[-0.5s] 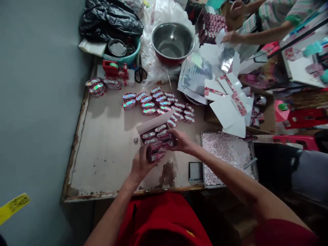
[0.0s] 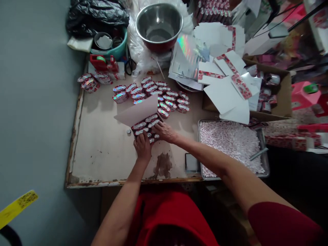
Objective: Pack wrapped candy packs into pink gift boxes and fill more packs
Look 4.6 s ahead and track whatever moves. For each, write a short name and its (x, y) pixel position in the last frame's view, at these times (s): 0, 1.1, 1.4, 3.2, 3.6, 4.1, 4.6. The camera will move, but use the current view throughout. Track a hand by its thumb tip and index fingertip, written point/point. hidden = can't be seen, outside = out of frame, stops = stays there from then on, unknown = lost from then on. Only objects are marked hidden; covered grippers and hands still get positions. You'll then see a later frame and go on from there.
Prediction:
pink strawberry gift box: (146, 130) (168, 139) (167, 139) (166, 141) (167, 141) (167, 141) (173, 141)
bunch of wrapped candy packs: (145, 138) (161, 146) (161, 146) hidden hidden hidden hidden
bunch of wrapped candy packs: (156, 133) (172, 147) (172, 147) hidden hidden hidden hidden
left hand: (150, 142)/(144, 131) (165, 142)/(155, 131) (158, 138)/(156, 131) (179, 163)/(178, 156) (160, 152)/(154, 147) (160, 154)/(155, 147) (160, 151)/(165, 147)
right hand: (158, 137)/(152, 129) (173, 146)/(180, 135) (182, 141)/(179, 137) (167, 153)/(164, 138) (166, 154)/(166, 140) (168, 152)/(166, 141) (173, 150)/(171, 140)

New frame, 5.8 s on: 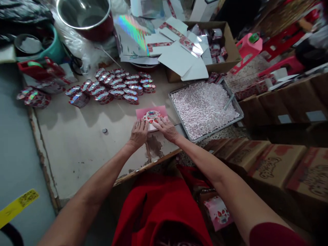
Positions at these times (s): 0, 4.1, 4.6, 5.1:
pink strawberry gift box: (152, 118) (256, 224) hidden hidden
left hand: (148, 131)/(148, 122) (209, 194)/(204, 185) (167, 92)/(160, 97) (167, 64)/(161, 66)

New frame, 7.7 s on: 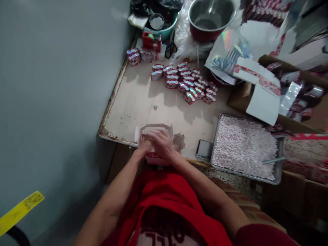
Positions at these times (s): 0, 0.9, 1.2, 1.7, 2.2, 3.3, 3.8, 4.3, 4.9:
pink strawberry gift box: (155, 143) (160, 144) (158, 145) (160, 142) (167, 158) (167, 119) (175, 114) stops
bunch of wrapped candy packs: (157, 72) (157, 72) (157, 72) (157, 72) (157, 72) (157, 72) (157, 72) (158, 76) (166, 121)
bunch of wrapped candy packs: (190, 96) (190, 96) (190, 96) (190, 96) (190, 96) (190, 96) (190, 96) (187, 96) (188, 122)
left hand: (159, 139)/(156, 142) (155, 142)/(156, 135) (150, 136)/(151, 131) (140, 134)/(147, 134) (139, 138)/(144, 146) (160, 105)/(158, 104) (157, 102)/(161, 93) (162, 80)/(161, 72) (166, 124)/(164, 113)
right hand: (151, 141)/(150, 138) (171, 129)/(176, 122) (170, 130)/(164, 125) (163, 134)/(161, 123) (175, 156)/(169, 145) (163, 138)/(163, 136) (191, 102)/(195, 94) (182, 96)/(189, 89) (186, 124)/(191, 114)

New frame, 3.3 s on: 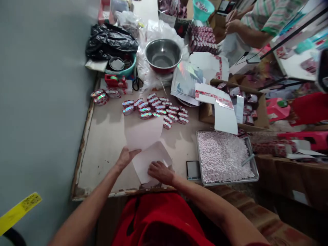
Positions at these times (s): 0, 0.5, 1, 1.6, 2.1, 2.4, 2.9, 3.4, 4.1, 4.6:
pink strawberry gift box: (150, 157) (157, 148) stops
bunch of wrapped candy packs: (128, 107) (128, 107) (131, 111) (149, 162) (155, 148) (148, 149) stops
bunch of wrapped candy packs: (167, 122) (167, 122) (164, 123) (171, 154) (163, 144) stops
bunch of wrapped candy packs: (99, 96) (99, 96) (99, 96) (99, 96) (99, 96) (99, 96) (102, 104) (100, 123) (99, 124) (159, 162)
bunch of wrapped candy packs: (114, 94) (114, 94) (114, 94) (114, 94) (114, 94) (114, 94) (114, 94) (114, 100) (114, 103) (166, 155)
left hand: (139, 150)/(137, 146) (136, 142)/(138, 130) (136, 115)/(133, 107) (151, 165)/(145, 153) (156, 153)/(157, 143) (110, 127)/(109, 123) (109, 104)/(102, 96) (104, 123)/(97, 115) (107, 125)/(95, 119) (160, 167)/(155, 155)
right hand: (151, 181)/(151, 179) (169, 129)/(171, 120) (159, 124)/(164, 116) (170, 157)/(172, 146) (163, 147)/(157, 140) (183, 123)/(182, 115) (136, 106)/(135, 100) (108, 101)/(113, 94) (109, 106)/(110, 93) (165, 163)/(163, 147)

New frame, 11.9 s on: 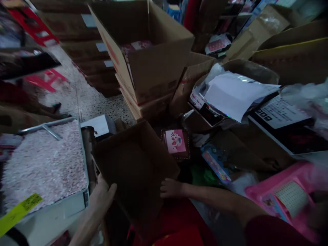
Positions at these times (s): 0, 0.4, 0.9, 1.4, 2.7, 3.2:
pink strawberry gift box: (175, 141) (175, 141) (175, 141) (177, 141) (126, 147) (135, 145)
open brown cardboard carton: (136, 171) (146, 169) (131, 152) stops
right hand: (163, 196)/(163, 196) (163, 193)/(156, 192) (155, 167)/(155, 162) (177, 143)/(178, 142) (127, 150)/(130, 148) (134, 155)/(136, 152)

